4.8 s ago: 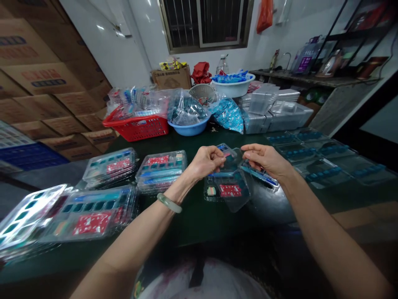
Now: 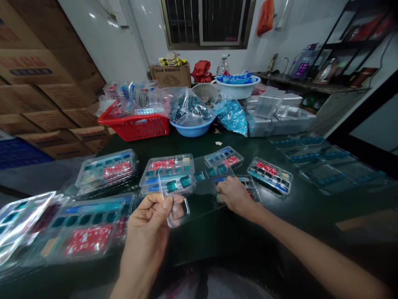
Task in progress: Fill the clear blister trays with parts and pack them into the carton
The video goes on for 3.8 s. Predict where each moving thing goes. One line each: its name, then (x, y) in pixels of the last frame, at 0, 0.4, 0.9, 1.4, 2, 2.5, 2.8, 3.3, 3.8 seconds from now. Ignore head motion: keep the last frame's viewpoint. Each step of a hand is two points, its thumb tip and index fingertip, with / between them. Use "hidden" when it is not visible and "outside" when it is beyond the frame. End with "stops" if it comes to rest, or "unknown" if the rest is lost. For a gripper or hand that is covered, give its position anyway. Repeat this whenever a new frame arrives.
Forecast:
filled clear blister tray: (238, 192) (238, 192) (237, 189) (243, 197) (169, 167) stops
clear lid with teal squares: (194, 184) (235, 187) (237, 185) (243, 194) (169, 164) stops
left hand: (175, 200)/(168, 204) (217, 193)/(210, 197) (222, 189)/(216, 190) (248, 219)/(244, 180) (175, 180)/(185, 148) (194, 185)/(197, 154) (227, 197)/(230, 178) (231, 168)/(223, 154) (249, 180)/(252, 168)
right hand: (222, 194)/(220, 197) (270, 176)/(259, 177) (256, 187)/(255, 184) (259, 191)/(257, 187) (255, 188)/(251, 184) (225, 176)/(221, 172) (231, 177)/(227, 175) (244, 171)/(238, 163) (270, 189)/(263, 184)

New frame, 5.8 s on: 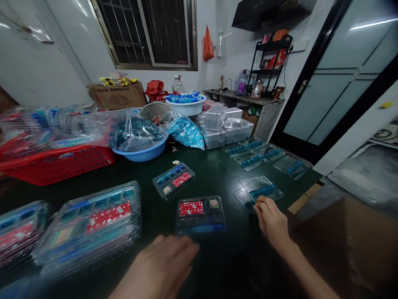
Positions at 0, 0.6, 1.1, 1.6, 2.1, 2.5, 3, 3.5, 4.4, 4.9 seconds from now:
filled clear blister tray: (200, 214) (200, 214) (200, 214) (200, 214) (200, 221) (183, 175) (177, 174) (211, 196) (96, 216) (96, 216)
clear lid with teal squares: (259, 193) (200, 203) (200, 217) (203, 218) (197, 223) (182, 174) (177, 172) (212, 195) (95, 213) (95, 213)
right hand: (257, 207)/(254, 206) (240, 210)/(236, 218) (226, 226)/(228, 230) (229, 229)/(232, 233) (235, 229)/(235, 225) (232, 224)/(231, 220) (232, 224)/(231, 221) (217, 212)/(224, 195) (180, 161)/(180, 160) (168, 169)/(172, 166)

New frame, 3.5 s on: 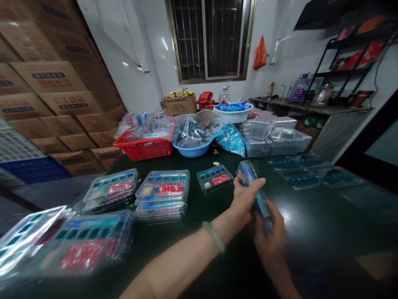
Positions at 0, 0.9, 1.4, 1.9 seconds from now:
filled clear blister tray: (255, 195) (164, 184) stops
clear lid with teal squares: (257, 194) (164, 182) stops
left hand: (264, 179)/(245, 175) (204, 241)/(204, 228) unknown
right hand: (257, 214)/(267, 201) (221, 160)/(222, 160) (212, 165)/(215, 163) (313, 164)/(317, 161)

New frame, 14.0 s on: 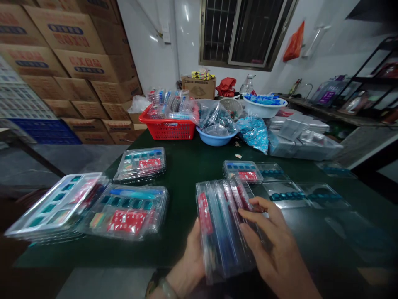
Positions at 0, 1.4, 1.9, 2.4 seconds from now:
stack of filled blister trays: (226, 228) (226, 226) (231, 228) (235, 231)
right hand: (247, 228)/(241, 213) (234, 240)/(246, 211) unknown

